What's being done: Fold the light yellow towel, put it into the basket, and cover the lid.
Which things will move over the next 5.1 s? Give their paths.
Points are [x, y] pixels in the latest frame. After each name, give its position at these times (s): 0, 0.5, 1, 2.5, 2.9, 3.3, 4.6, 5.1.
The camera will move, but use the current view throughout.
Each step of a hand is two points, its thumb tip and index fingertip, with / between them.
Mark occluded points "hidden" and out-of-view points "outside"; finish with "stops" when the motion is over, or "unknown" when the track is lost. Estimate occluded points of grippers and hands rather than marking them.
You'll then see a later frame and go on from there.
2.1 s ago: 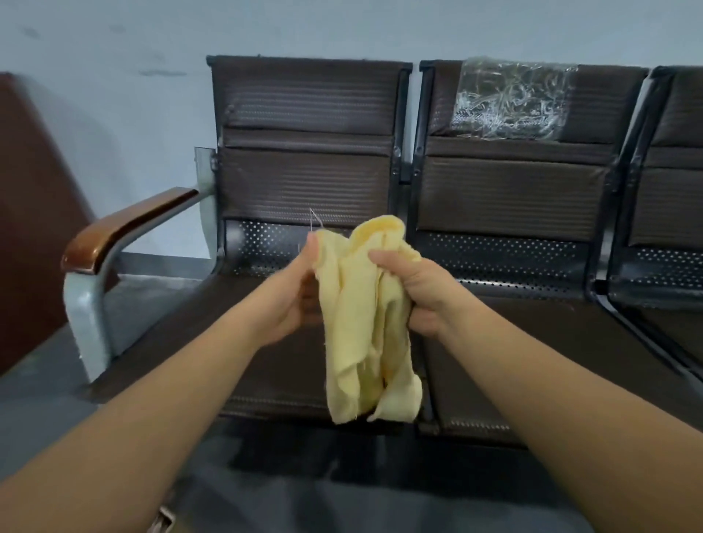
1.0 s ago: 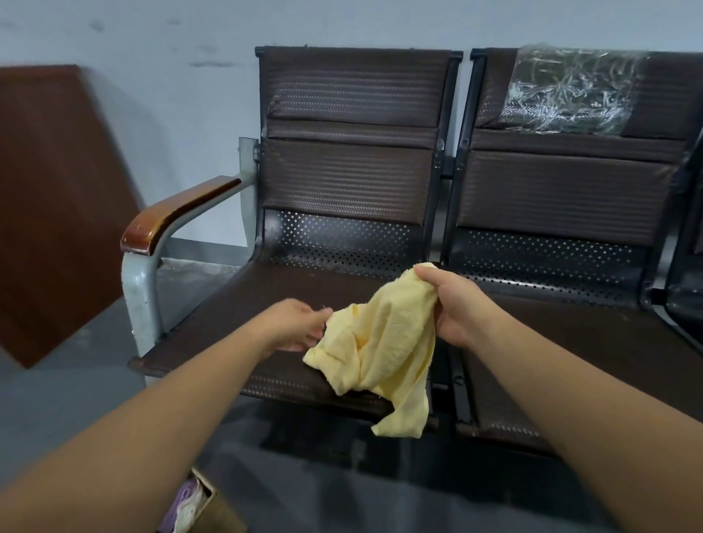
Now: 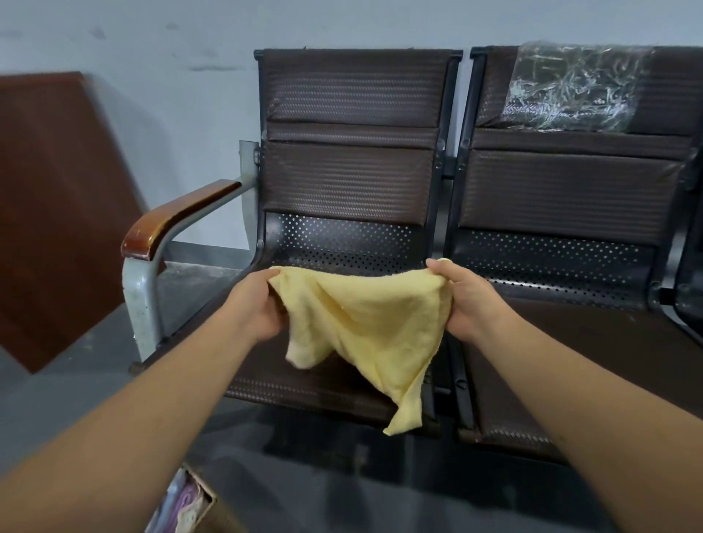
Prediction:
light yellow towel: [368, 324] [351, 287] [333, 239] [338, 194] [334, 306] [332, 370] [338, 345] [352, 340]
left hand: [289, 275]/[302, 276] [253, 230]/[268, 213] [219, 119]/[261, 139] [216, 111]/[225, 104] [227, 291]/[234, 290] [223, 378]/[227, 385] [266, 341]/[252, 343] [284, 317]/[283, 301]
right hand: [422, 263]/[417, 273] [428, 210]/[420, 216] [462, 129]/[440, 157] [462, 115]/[463, 105] [444, 285]/[442, 284] [447, 371]/[442, 371] [316, 352]/[326, 334] [320, 331]/[315, 342]

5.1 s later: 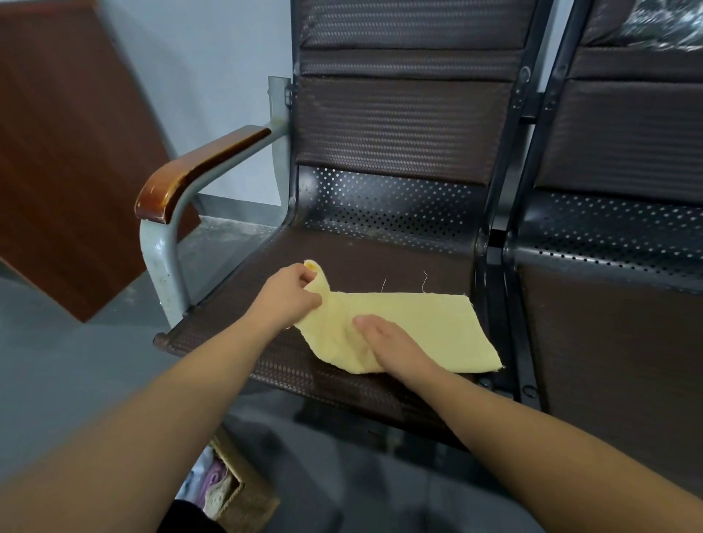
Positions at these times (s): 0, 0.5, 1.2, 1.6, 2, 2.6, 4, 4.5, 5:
light yellow towel: [395, 327] [403, 331] [419, 331] [379, 333] [413, 344] [397, 337] outside outside outside
left hand: [316, 296]/[315, 276] [345, 311]/[340, 309] [376, 315]/[354, 318] [352, 292]/[340, 298] [416, 284]/[406, 291] [397, 302]/[382, 311] outside outside outside
right hand: [358, 316]/[351, 325] [389, 314]/[394, 311] [406, 333]/[402, 314] [370, 327]/[357, 333] [419, 292]/[425, 314] [411, 313]/[409, 321] outside/[3, 262] outside/[0, 528] [36, 462]/[49, 454]

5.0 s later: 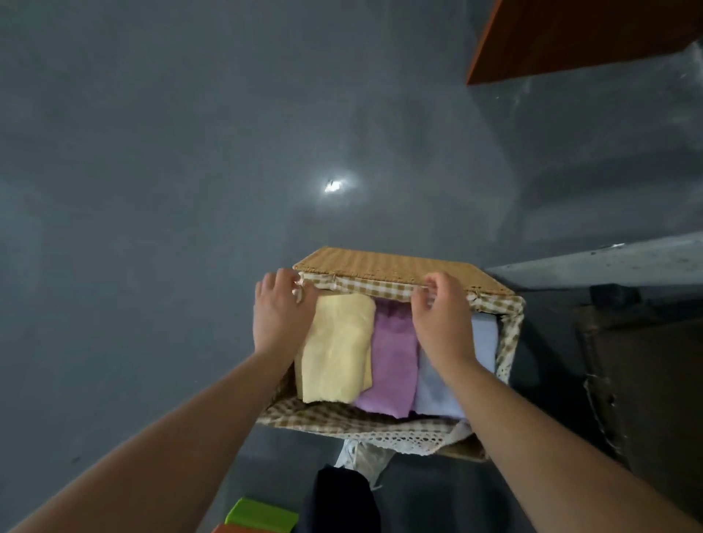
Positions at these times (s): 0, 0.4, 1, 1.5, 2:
wicker basket lid: [401, 269] [401, 266] [413, 194] [393, 341] [388, 353]
left hand: [307, 284]/[298, 281] [337, 264]/[319, 272] [222, 64]/[273, 113] [359, 357]/[333, 321] [416, 428]/[392, 358]
right hand: [418, 286]/[422, 279] [473, 276]/[487, 300] [598, 156]/[545, 171] [528, 391]/[529, 370] [478, 412]/[497, 390]

